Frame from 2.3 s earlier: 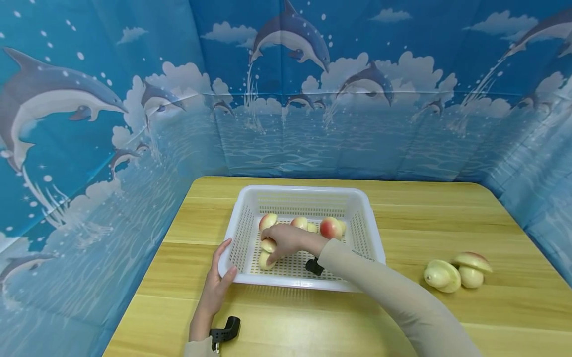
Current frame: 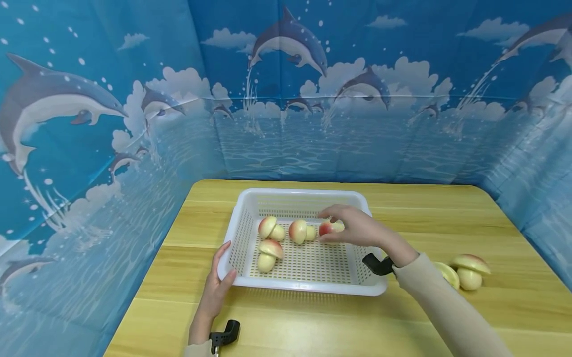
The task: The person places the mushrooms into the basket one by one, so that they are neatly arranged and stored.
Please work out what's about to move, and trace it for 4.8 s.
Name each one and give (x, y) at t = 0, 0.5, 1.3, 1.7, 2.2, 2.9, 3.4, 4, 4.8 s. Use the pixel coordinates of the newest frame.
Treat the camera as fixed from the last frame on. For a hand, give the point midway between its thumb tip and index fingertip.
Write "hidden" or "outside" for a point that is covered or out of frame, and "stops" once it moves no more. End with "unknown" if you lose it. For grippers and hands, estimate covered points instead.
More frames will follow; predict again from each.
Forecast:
cream toy mushroom with red cap: (448, 275) (448, 275) (448, 275) (448, 275) (448, 275) (448, 275) (448, 275) (435, 275) (431, 277)
right hand: (327, 228) (347, 225) (393, 223) (410, 228) (428, 234) (446, 250) (445, 261) (442, 266) (440, 270)

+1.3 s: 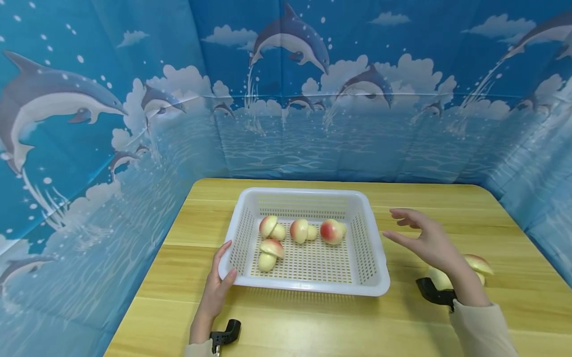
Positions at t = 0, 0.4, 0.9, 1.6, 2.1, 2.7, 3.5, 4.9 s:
right hand: (396, 223) (412, 228) (431, 234) (449, 251) (448, 261) (445, 266) stops

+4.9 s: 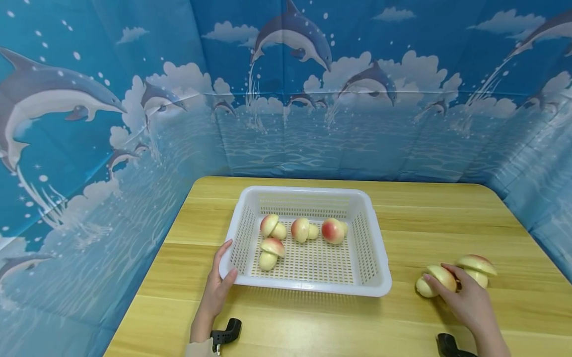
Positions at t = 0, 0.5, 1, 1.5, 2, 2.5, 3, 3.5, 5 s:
cream toy mushroom with red cap: (435, 281) (435, 281) (434, 280) (434, 278) (437, 274) (434, 264) (425, 249) (410, 230) (346, 212)

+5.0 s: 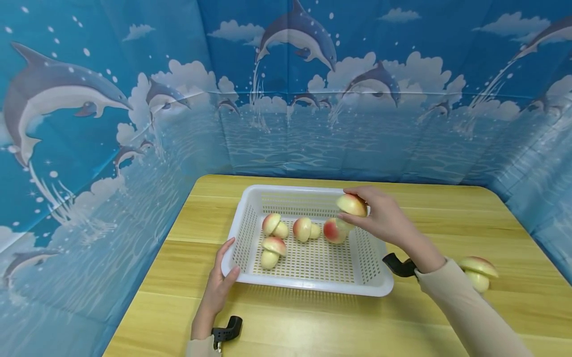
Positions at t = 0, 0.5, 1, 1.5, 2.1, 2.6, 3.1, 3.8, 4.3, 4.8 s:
cream toy mushroom with red cap: (349, 211) (331, 218) (320, 228) (313, 238) (309, 246) (306, 253) (305, 255) stops
right hand: (350, 204) (331, 214) (321, 226) (313, 236) (308, 245) (305, 251) (304, 254) stops

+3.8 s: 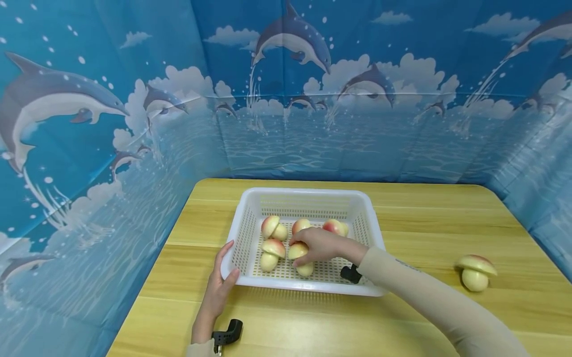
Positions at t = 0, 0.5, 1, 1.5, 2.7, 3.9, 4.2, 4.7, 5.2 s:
right hand: (300, 256) (300, 257) (301, 258) (302, 259) (302, 258) (307, 248) (312, 238) (324, 227) (346, 213)

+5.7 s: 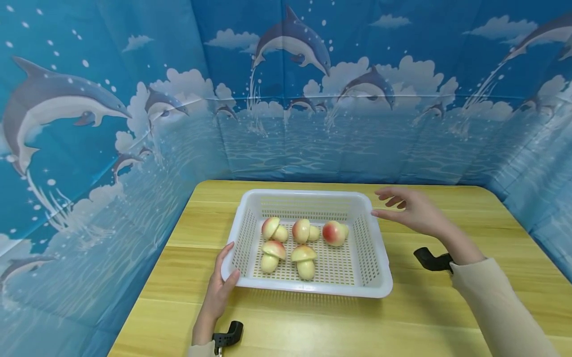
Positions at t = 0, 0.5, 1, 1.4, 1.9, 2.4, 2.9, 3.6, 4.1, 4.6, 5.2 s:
right hand: (383, 204) (418, 206) (454, 223) (476, 237) (493, 251) (496, 261) (489, 263) (484, 262) (480, 262) stops

